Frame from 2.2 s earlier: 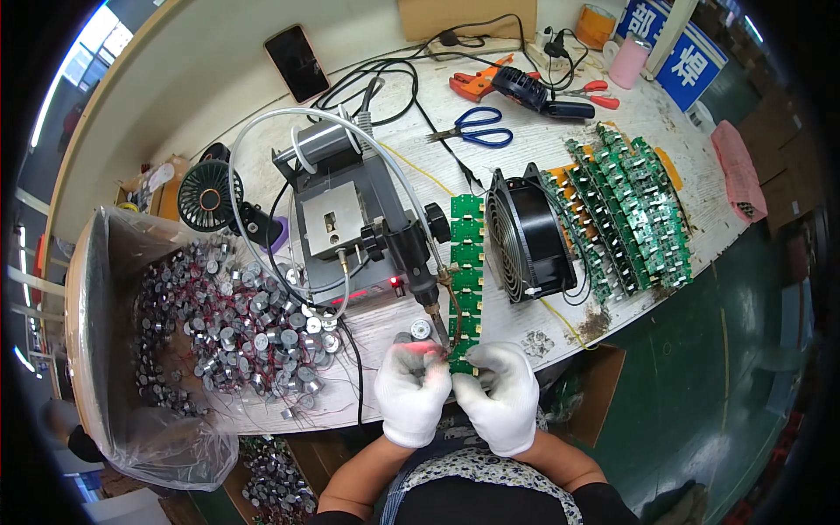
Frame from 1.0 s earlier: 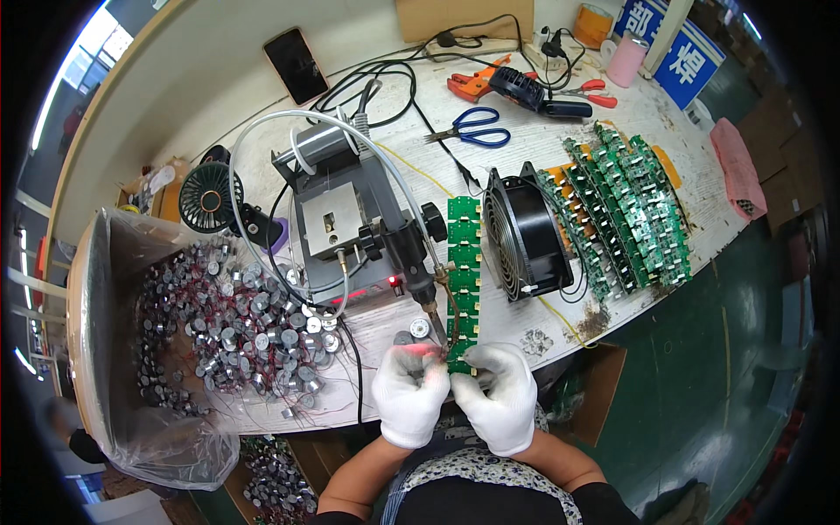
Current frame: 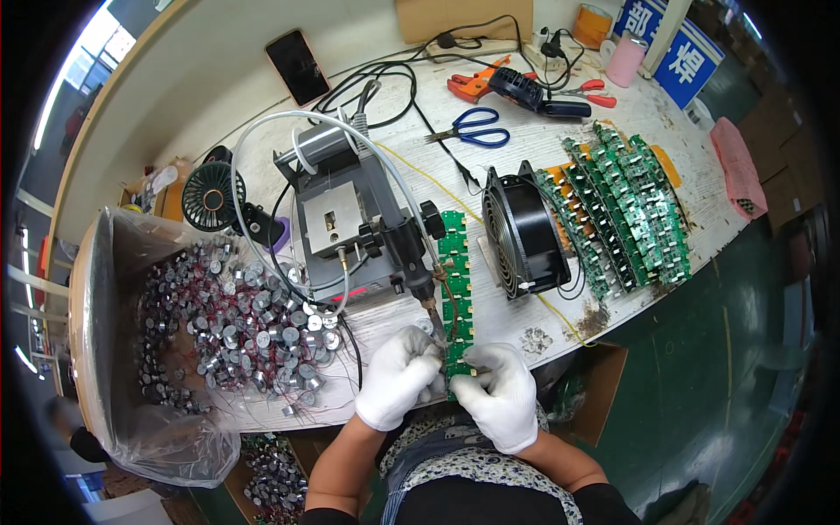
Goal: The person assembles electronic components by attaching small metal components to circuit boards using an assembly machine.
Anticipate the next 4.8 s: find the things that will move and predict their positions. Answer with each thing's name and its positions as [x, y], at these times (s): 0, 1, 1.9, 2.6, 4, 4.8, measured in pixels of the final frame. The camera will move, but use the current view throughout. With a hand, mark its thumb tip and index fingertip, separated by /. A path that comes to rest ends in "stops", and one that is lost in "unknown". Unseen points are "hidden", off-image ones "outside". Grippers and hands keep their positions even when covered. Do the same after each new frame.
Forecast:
green circuit board strip: [457, 299] [455, 289] [455, 312] [459, 331] [447, 335] [453, 337]
small round metal component with wires: hidden hidden hidden hidden [404, 401] [369, 388]
left hand: [435, 357]/[432, 358] [432, 360]/[432, 355] [436, 363]/[434, 361] [309, 356]/[302, 353] [398, 395]/[390, 379] [352, 388]/[374, 369]
right hand: [457, 381]/[470, 354] [452, 381]/[467, 355] [458, 380]/[465, 355] [474, 379]/[473, 357] [461, 389]/[458, 376] [461, 397]/[458, 374]

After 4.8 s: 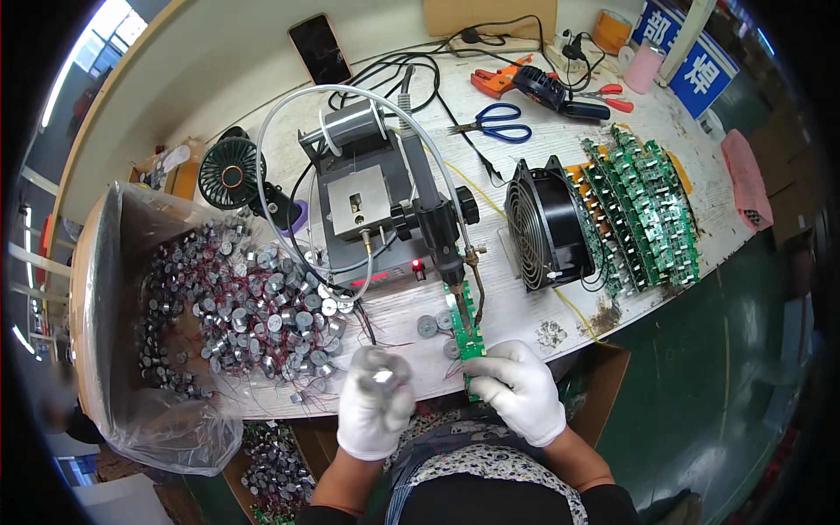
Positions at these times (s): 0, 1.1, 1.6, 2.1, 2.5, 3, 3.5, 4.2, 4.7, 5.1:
green circuit board strip: [467, 328] [464, 327] [475, 324] [474, 318] [476, 316] [473, 303] [474, 295] [472, 311] stops
small round metal component with wires: [383, 377] [407, 345] hidden hidden hidden hidden hidden hidden hidden hidden
left hand: [367, 376]/[388, 358] [428, 370]/[430, 358] [451, 373]/[444, 366] [456, 366]/[448, 359] [457, 360]/[453, 357] [449, 344]/[446, 346] [454, 341]/[445, 347] [452, 350]/[443, 346] stops
right hand: [473, 388]/[471, 366] [471, 378]/[471, 368] [483, 380]/[483, 357] [485, 383]/[487, 358] [479, 388]/[490, 363] [473, 375]/[483, 351] [472, 375]/[485, 352] [472, 379]/[482, 357] stops

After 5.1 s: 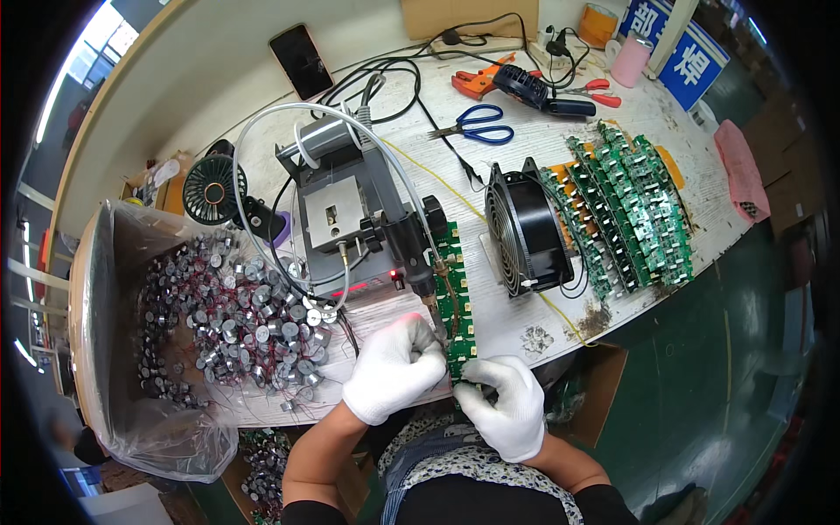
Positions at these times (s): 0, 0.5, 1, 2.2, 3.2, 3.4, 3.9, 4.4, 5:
green circuit board strip: [455, 312] [454, 325] [454, 340] [461, 348] [453, 351] [448, 351] [441, 358] [441, 358] [446, 353]
small round metal component with wires: hidden hidden hidden hidden hidden [341, 377] [429, 421] hidden hidden
left hand: [435, 355]/[429, 354] [433, 359]/[426, 358] [441, 366]/[437, 366] [352, 353]/[348, 343] [338, 338]/[327, 329] [352, 359]/[346, 355] [427, 422]/[422, 417] [422, 429]/[432, 425] [412, 385]/[417, 378]
right hand: [461, 388]/[469, 367] [462, 390]/[470, 368] [468, 400]/[478, 357] [473, 382]/[468, 363] [468, 388]/[458, 373] [464, 393]/[456, 380] [452, 400]/[448, 386] [455, 397]/[452, 388] [457, 390]/[457, 383]

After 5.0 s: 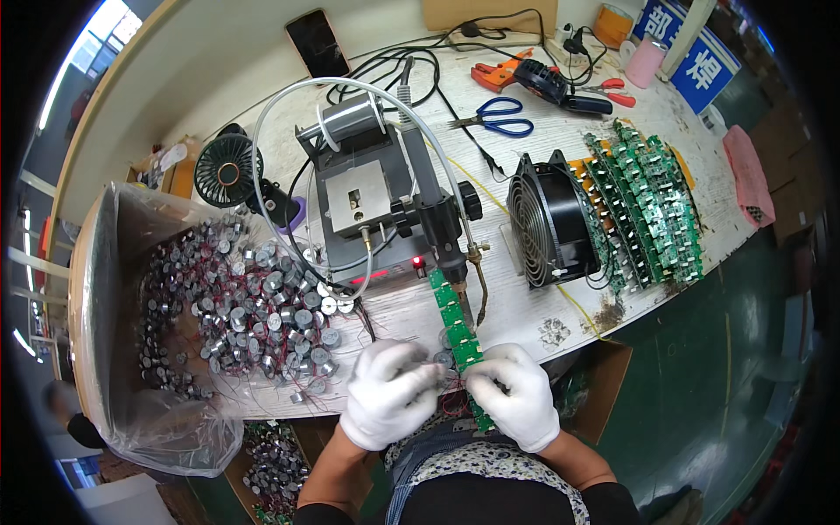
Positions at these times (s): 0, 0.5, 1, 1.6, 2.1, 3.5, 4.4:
green circuit board strip: [463, 344] [480, 336] [474, 340] [475, 338] [475, 327] stops
left hand: [427, 377]/[434, 370] [450, 376]/[446, 368] [453, 369]/[447, 363] [454, 355]/[448, 357] [454, 348]/[449, 350] [454, 343]/[447, 340] [456, 352]/[449, 354]
right hand: [474, 382]/[473, 374] [485, 377]/[482, 360] [480, 382]/[478, 365] [481, 382]/[486, 362] [478, 370]/[484, 350] [479, 365]/[484, 348] [480, 371]/[486, 354]

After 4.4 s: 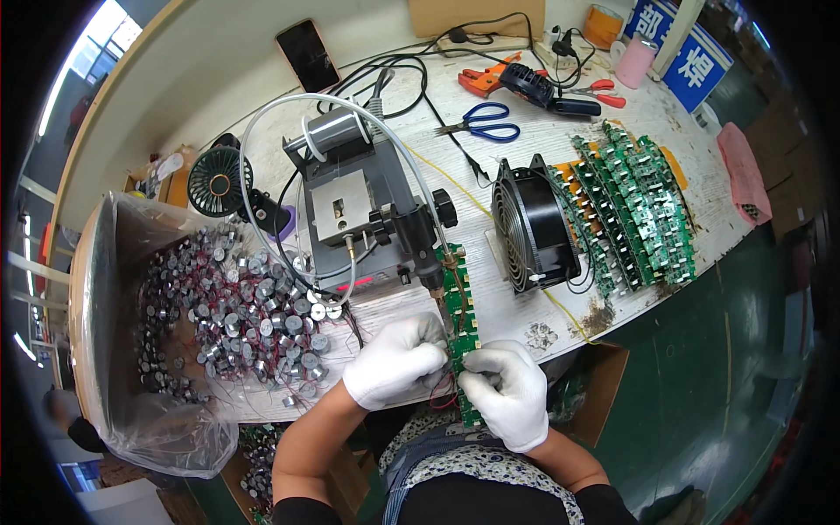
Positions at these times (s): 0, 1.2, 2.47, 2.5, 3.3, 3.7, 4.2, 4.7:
green circuit board strip: [462, 332] [463, 342] [463, 333] [463, 332] [463, 337] [477, 340] [469, 343] [454, 347]
left hand: [443, 356]/[436, 358] [444, 358]/[437, 360] [445, 347]/[444, 347] [445, 346]/[444, 347] [447, 347]/[443, 350] [412, 361]/[408, 350] [333, 350]/[323, 335] [370, 367]/[364, 351]

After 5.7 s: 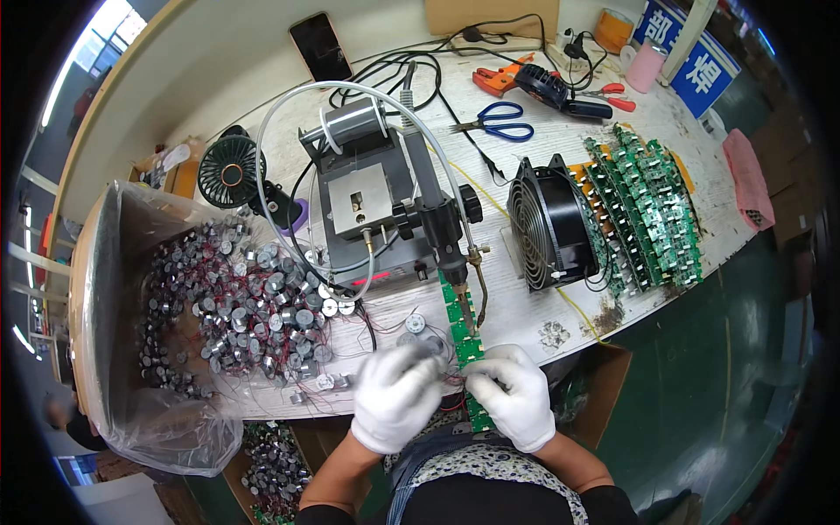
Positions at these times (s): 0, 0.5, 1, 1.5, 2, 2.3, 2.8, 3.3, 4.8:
green circuit board strip: [467, 345] [488, 341] [483, 339] [480, 342] [478, 345] [478, 344] [481, 338] [479, 337] [481, 344]
left hand: [434, 373]/[437, 361] [455, 373]/[453, 361] [458, 368]/[452, 358] [458, 366]/[453, 358] [452, 348]/[449, 344] [452, 348]/[449, 347] [454, 339]/[450, 342] [455, 340]/[446, 348] [459, 344]/[451, 343]
right hand: [470, 381]/[471, 373] [488, 377]/[490, 356] [484, 380]/[485, 356] [479, 385]/[478, 366] [479, 390]/[483, 369] unknown

